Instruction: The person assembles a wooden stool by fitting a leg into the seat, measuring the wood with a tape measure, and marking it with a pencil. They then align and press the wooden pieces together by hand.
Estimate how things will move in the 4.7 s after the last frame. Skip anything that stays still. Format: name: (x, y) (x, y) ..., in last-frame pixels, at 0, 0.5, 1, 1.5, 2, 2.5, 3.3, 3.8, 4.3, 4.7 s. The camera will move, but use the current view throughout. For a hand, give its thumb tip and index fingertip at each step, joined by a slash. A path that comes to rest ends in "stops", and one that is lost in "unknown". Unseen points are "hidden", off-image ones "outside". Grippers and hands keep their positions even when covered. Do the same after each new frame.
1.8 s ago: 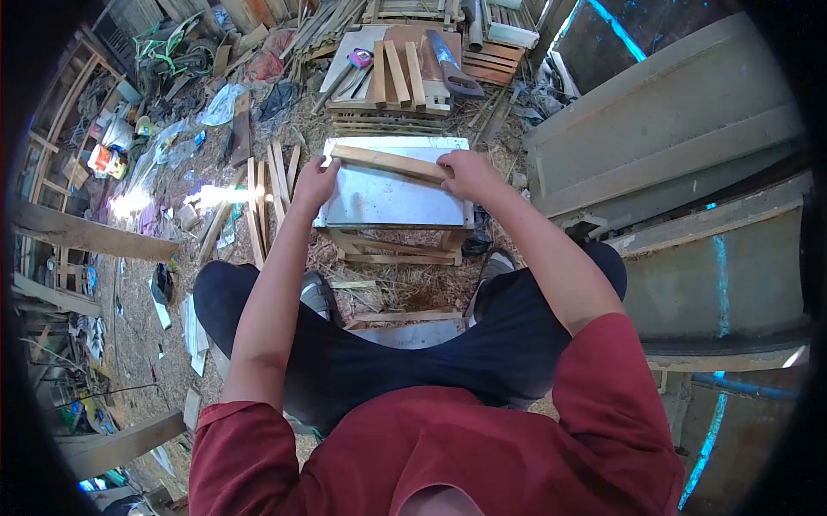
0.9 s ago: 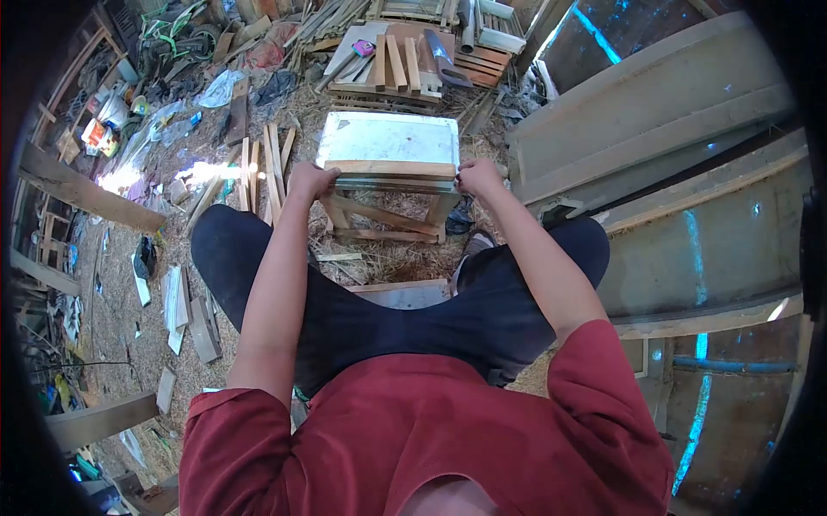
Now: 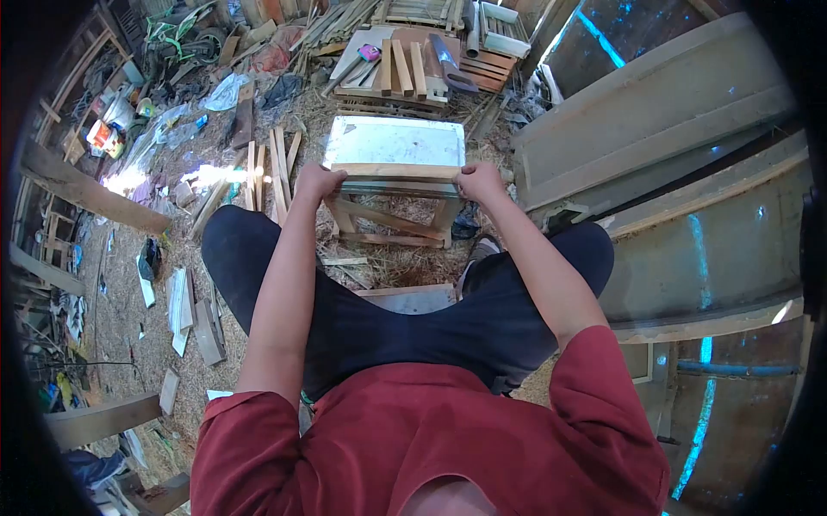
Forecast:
wooden stool leg: (395, 172) (401, 148) (396, 145) (463, 105) (461, 114) (459, 135) (438, 141) (431, 151) (435, 151) (449, 135)
white seat board: (395, 146) (395, 146) (395, 146) (404, 147) (407, 149) (400, 142) (395, 135) (384, 135) (384, 133) (389, 129)
left hand: (344, 175)/(329, 181) (350, 149)/(340, 158) (350, 143)/(339, 154) (405, 212)/(402, 153) (409, 189)/(401, 150) (411, 181)/(402, 143) (408, 136)/(399, 112) (395, 134)/(388, 112) (428, 129)/(423, 110) (397, 186)/(421, 135)
right hand: (457, 180)/(460, 180) (460, 156)/(460, 157) (442, 153)/(442, 131) (478, 142)/(493, 136) (467, 142)/(481, 144) (457, 158)/(476, 157) (431, 156)/(448, 146) (425, 162)/(443, 154) (426, 160)/(444, 156) (442, 144)/(457, 145)

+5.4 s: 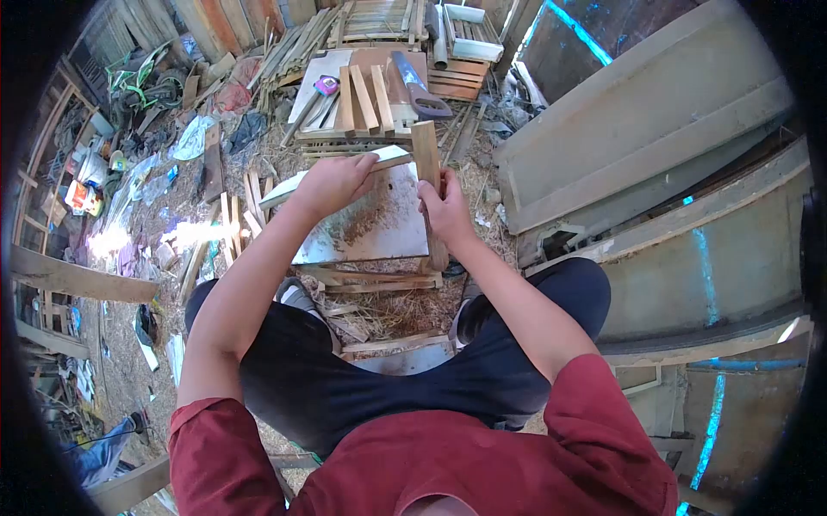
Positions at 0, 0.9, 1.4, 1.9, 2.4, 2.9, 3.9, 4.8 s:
wooden stool leg: (429, 184) (414, 173) (408, 180) (412, 190) (417, 189) (418, 188) (407, 190) (404, 190)
white seat board: (336, 175) (352, 113) (348, 103) (356, 99) (361, 94) (364, 91) (352, 92) (351, 91)
left hand: (366, 185)/(371, 158) (362, 136)/(378, 104) (353, 133)/(377, 103) (356, 140)/(384, 108) (367, 144)/(393, 110) (370, 146)/(399, 109) (362, 160)/(396, 118) (365, 155)/(395, 118)
right hand: (420, 180)/(425, 179) (405, 176)/(413, 149) (400, 173)/(404, 143) (415, 159)/(408, 131) (437, 133)/(401, 132) (428, 127)/(403, 118) (419, 135)/(390, 122) (415, 136)/(389, 125)

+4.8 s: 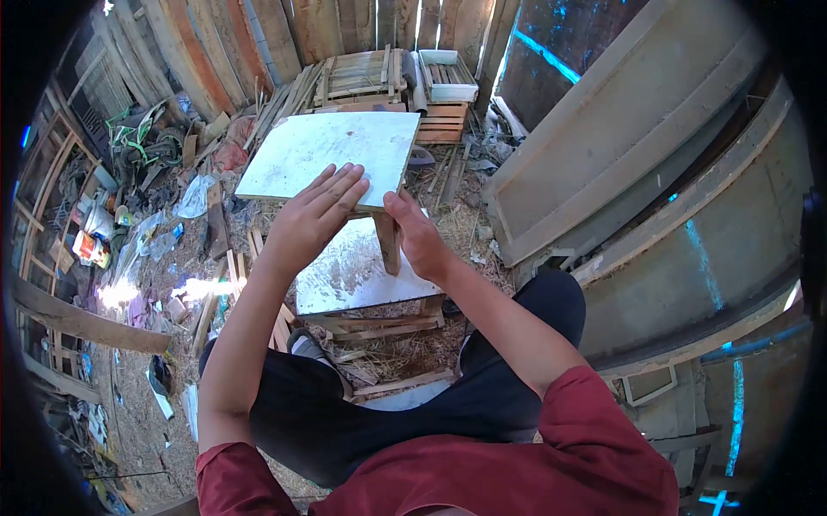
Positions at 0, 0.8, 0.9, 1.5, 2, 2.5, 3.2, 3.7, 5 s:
wooden stool leg: (386, 240) (387, 240) (387, 240) (390, 237) (386, 240) (382, 240) (383, 241) (384, 243) (396, 165)
white seat board: (331, 159) (331, 158) (329, 158) (325, 159) (325, 160) (319, 161) (318, 162) (310, 171) (323, 250)
left hand: (349, 213)/(369, 179) (351, 217)/(378, 186) (352, 213)/(379, 182) (347, 211)/(380, 180) (348, 212)/(383, 187) (340, 213)/(376, 187) (345, 216)/(377, 191) (332, 206)/(362, 176) (342, 274)/(369, 250)
right hand: (389, 192)/(368, 183) (390, 192)/(369, 180) (387, 192)/(367, 181) (400, 183)/(376, 175) (396, 185)/(369, 182) (387, 184)/(361, 181) (396, 186)/(371, 186) (392, 187)/(368, 186) (393, 194)/(407, 178)

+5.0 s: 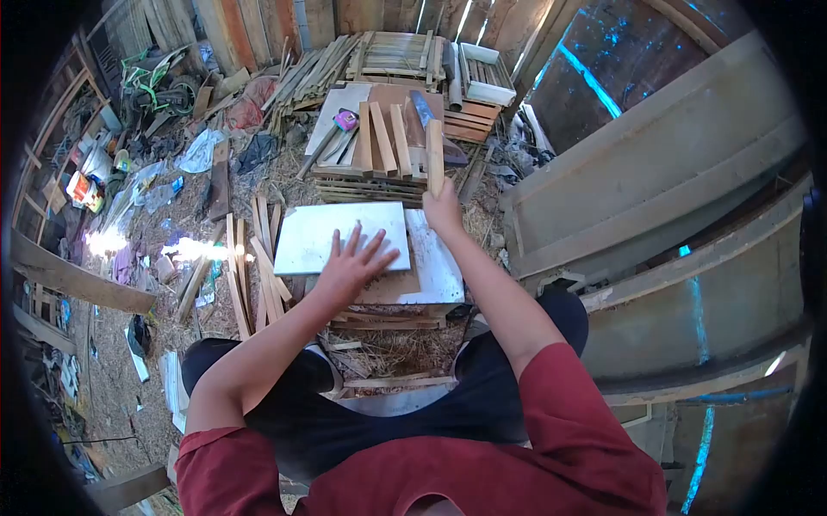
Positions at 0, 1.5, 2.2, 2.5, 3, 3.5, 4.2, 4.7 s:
wooden stool leg: (435, 161) (403, 128) (405, 135) (406, 136) (405, 133) stops
white seat board: (344, 239) (349, 255) stops
left hand: (363, 269)/(398, 249) (365, 236)/(375, 214) (374, 173)/(376, 134) (375, 177)/(369, 145) (375, 169)/(373, 137) stops
right hand: (427, 192)/(443, 177) (393, 145)/(401, 130) (409, 168)/(404, 139) (412, 171)/(407, 142) (403, 171)/(405, 139) (406, 171)/(403, 142) (397, 167)/(395, 143) (395, 167)/(393, 144)

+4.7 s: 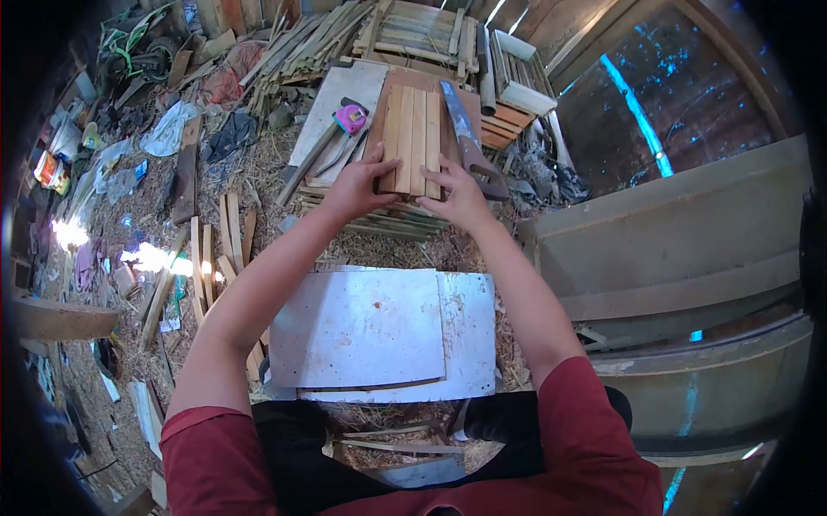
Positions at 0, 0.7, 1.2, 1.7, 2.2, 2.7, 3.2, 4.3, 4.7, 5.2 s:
pink tape measure: (351, 119) (351, 119) (351, 119) (351, 119) (351, 119) (348, 117) (349, 134) (310, 271) (349, 292) (480, 415)
short wooden slat: (238, 301) (238, 301) (232, 303) (231, 296) (207, 265) (229, 245) (254, 277) (257, 279) (262, 284) (262, 284)
left hand: (394, 201)/(398, 161) (186, 238)/(188, 213) (250, 318)/(235, 320) (245, 314)/(247, 312) (221, 295)/(224, 274) (233, 276)/(231, 268) (254, 312)/(246, 298) (253, 297)/(253, 287) (205, 296)/(207, 289) (476, 442)/(438, 425)
right hand: (421, 203)/(421, 169) (293, 284)/(284, 247) (235, 325)/(224, 304) (239, 313)/(226, 292) (271, 291)/(264, 262) (340, 130)/(347, 97) (318, 150)/(338, 124) (268, 292)/(276, 261) (306, 317)/(316, 275) (459, 452)/(501, 431)

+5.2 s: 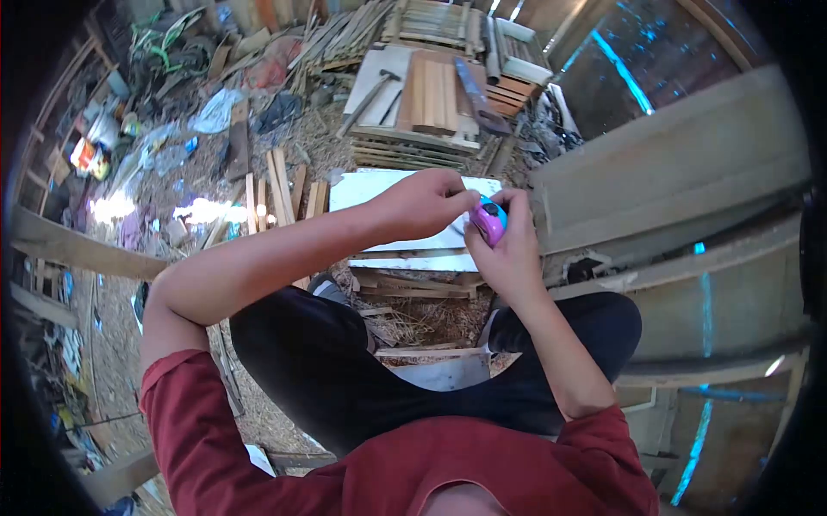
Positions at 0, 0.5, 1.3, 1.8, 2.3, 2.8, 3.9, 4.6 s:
white seat board: (394, 213) (394, 213) (399, 213) (419, 221) stops
pink tape measure: (487, 221) (485, 271) (456, 308) (473, 315) (480, 301) stops
left hand: (480, 200)/(456, 209) (474, 145)/(469, 162) (456, 173)/(456, 170) (474, 193)/(480, 182) (477, 191)/(479, 183) (475, 196)/(473, 186) (474, 206)/(471, 186) (477, 208)/(472, 185)
right hand: (471, 223)/(497, 201) (473, 277)/(488, 255) (456, 285)/(453, 292) (478, 292)/(474, 295) (478, 280)/(472, 286) stops

